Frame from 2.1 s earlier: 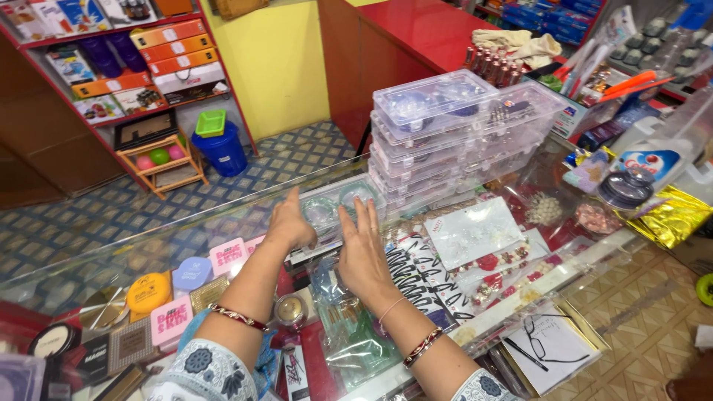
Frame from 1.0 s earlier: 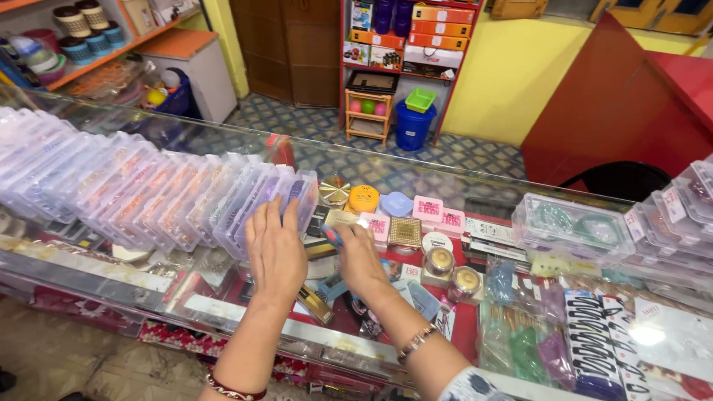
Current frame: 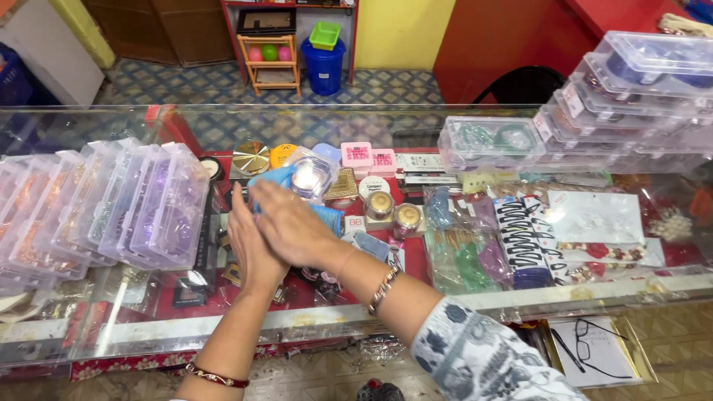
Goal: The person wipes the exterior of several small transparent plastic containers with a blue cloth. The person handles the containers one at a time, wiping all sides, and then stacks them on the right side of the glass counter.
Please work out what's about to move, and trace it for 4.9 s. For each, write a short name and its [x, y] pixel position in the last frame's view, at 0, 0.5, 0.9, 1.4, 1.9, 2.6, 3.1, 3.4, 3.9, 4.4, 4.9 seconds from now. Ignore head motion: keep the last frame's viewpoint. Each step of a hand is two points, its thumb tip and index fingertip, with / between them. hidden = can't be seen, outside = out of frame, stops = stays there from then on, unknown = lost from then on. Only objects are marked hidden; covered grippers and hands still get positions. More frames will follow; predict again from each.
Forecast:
blue cloth: [292, 195] [302, 159] [288, 155] [259, 195] [292, 142] [294, 169] [283, 186] [335, 155] [291, 154] [297, 180] [286, 195]
clear plastic container with dark blue bangles: [299, 189] [275, 197] [270, 188] [275, 165] [252, 186] [269, 192] [287, 183] [273, 184] [264, 189] [263, 188] [280, 168]
left hand: [293, 222]/[236, 186] [310, 230]/[244, 190] [315, 229]/[240, 185] [300, 215]/[243, 177] [312, 225]/[260, 177] [289, 223]/[269, 193] [286, 226]/[275, 207] [290, 221]/[272, 192] [293, 218]/[270, 188] [289, 220]/[274, 199] [288, 223]/[273, 205]
right hand: [260, 218]/[256, 189] [280, 182]/[278, 153] [303, 163]/[294, 144] [278, 201]/[267, 181] [308, 146]/[308, 133] [300, 185]/[288, 175] [281, 198]/[274, 194] [324, 147]/[320, 146] [306, 151]/[301, 151] [265, 177]/[262, 168] [256, 196]/[254, 193]

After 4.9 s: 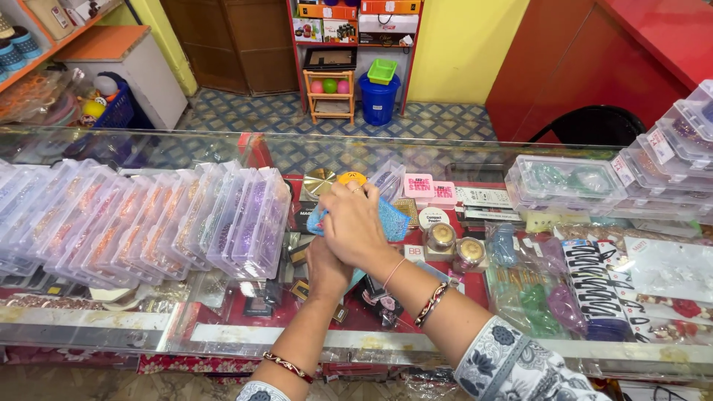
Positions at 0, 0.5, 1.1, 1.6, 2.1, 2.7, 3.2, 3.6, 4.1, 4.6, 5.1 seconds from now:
blue cloth: [373, 219] [393, 181] [376, 195] [395, 180] [383, 187] [361, 207] [356, 208] [389, 178] [401, 186] [419, 192] [392, 174]
clear plastic container with dark blue bangles: [373, 195] [371, 209] [361, 224] [367, 219] [361, 222] [378, 201] [379, 203] [368, 217] [370, 217] [386, 209] [373, 187]
left hand: [354, 243]/[343, 226] [359, 239]/[346, 209] [368, 258]/[323, 204] [382, 250]/[318, 194] [378, 247]/[318, 196] [365, 242]/[317, 196] [364, 240]/[321, 196] [380, 250]/[332, 211] [377, 256]/[337, 210] [392, 254]/[351, 210] [373, 195]/[379, 169]
right hand: [333, 216]/[330, 213] [404, 171]/[400, 170] [383, 204]/[370, 194] [379, 193]/[376, 173] [365, 202]/[360, 181] [349, 224]/[344, 200] [342, 235]/[332, 210] [375, 187]/[377, 169] [391, 195]/[404, 174] [414, 169]/[421, 163] [397, 171]/[403, 148]

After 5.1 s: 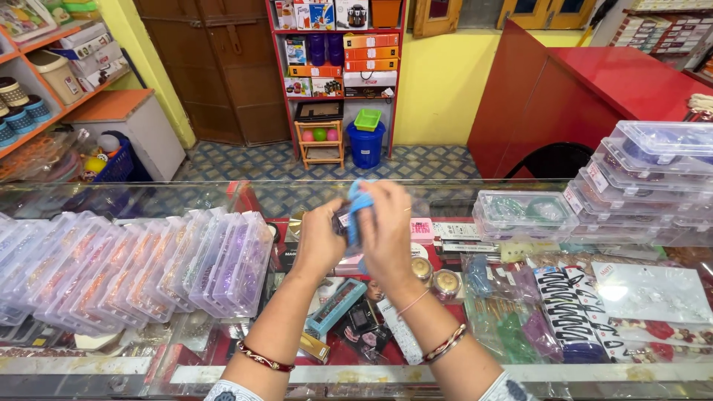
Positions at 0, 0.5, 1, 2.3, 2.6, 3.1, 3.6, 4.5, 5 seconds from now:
blue cloth: [356, 209] [343, 220] [344, 222] [393, 272] [407, 238] [381, 221] [356, 226] [365, 220] [377, 253]
clear plastic container with dark blue bangles: [345, 223] [347, 228] [350, 231] [363, 220] [364, 223] [359, 229] [345, 230] [350, 225] [351, 229]
left hand: [346, 230]/[350, 206] [346, 225]/[352, 204] [347, 229]/[354, 206] [353, 232]/[332, 220] [357, 256]/[339, 223] [364, 241]/[356, 220] [354, 234]/[346, 216] [349, 242]/[342, 220] [358, 249]/[343, 230]
right hand: [360, 207]/[365, 186] [347, 215]/[349, 207] [344, 222]/[348, 216] [419, 221]/[400, 225] [395, 203]/[408, 194] [377, 202]/[390, 196] [361, 225]/[351, 209] [368, 218]/[362, 204] [384, 215]/[379, 212]

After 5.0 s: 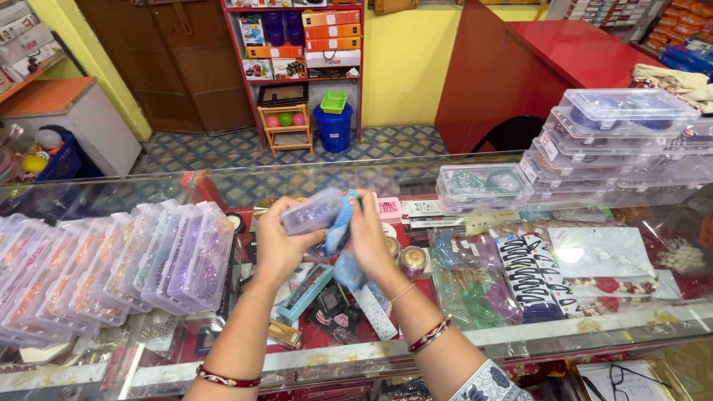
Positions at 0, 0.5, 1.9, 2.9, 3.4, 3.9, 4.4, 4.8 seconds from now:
blue cloth: [342, 234] [327, 254] [383, 249] [408, 270] [434, 272] [434, 272] [434, 272] [445, 257]
clear plastic container with dark blue bangles: [316, 212] [311, 258] [327, 247] [328, 229] [462, 174] [504, 170] [504, 171] [483, 173]
left hand: [325, 232]/[308, 213] [304, 278]/[309, 240] [335, 289]/[292, 235] [324, 271]/[283, 235] [432, 215]/[405, 163] [469, 203]/[452, 148] [460, 209]/[445, 152] [431, 204]/[419, 154]
right hand: [348, 196]/[343, 193] [327, 233]/[329, 218] [346, 218]/[352, 209] [399, 243]/[405, 223] [491, 206]/[503, 178] [513, 215]/[532, 190] [490, 220]/[504, 200] [426, 270]/[421, 233]

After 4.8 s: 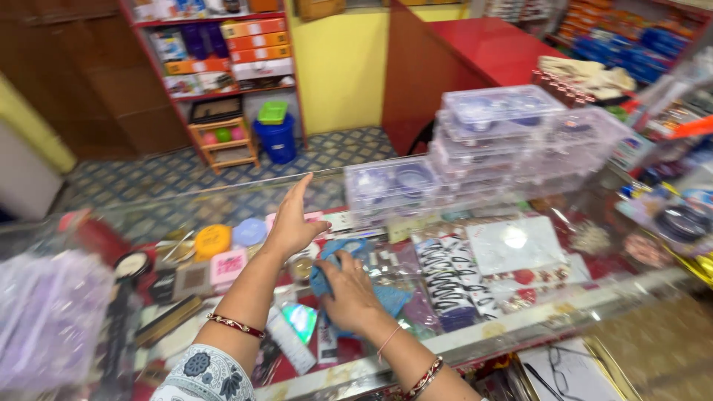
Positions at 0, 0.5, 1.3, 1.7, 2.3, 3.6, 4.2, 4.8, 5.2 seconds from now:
blue cloth: [351, 278] [299, 268] [226, 262] [175, 275] [174, 264] [203, 233] [190, 240] [170, 271] [203, 232]
clear plastic container with purple bangles: [69, 317] [187, 252] [188, 277] [196, 262] [191, 262] [184, 277] [185, 279] [196, 259] [182, 277]
left hand: [328, 226]/[310, 175] [223, 271]/[188, 231] [184, 318]/[117, 288] [161, 309]/[90, 285] [176, 308]/[102, 282] [192, 315]/[98, 288] [193, 316]/[102, 288] [175, 310]/[105, 286] [190, 314]/[106, 281]
right hand: [325, 298]/[317, 259] [292, 266]/[279, 244] [211, 251]/[211, 229] [150, 309]/[140, 281] [146, 295]/[136, 264] [173, 244]/[175, 217] [161, 258]/[157, 235] [147, 296]/[136, 274] [175, 237]/[185, 218]

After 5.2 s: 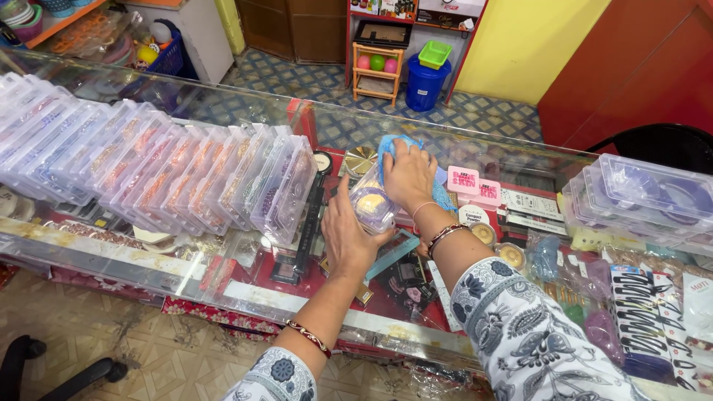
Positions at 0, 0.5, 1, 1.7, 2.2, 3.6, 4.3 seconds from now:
blue cloth: [403, 162] [415, 170] [400, 193] [395, 164] [394, 165] [400, 168] [392, 175]
clear plastic container with purple bangles: [379, 196] [383, 202] [398, 182] [374, 199] [368, 199] [372, 192] [373, 195]
left hand: [395, 235]/[344, 176] [396, 238]/[361, 185] [376, 224]/[358, 196] stops
right hand: [386, 157]/[396, 142] [415, 165]/[419, 165] [375, 224]/[362, 194] [399, 183]/[387, 170] [378, 190]/[364, 173] [375, 193]/[363, 174] [377, 201]/[360, 179]

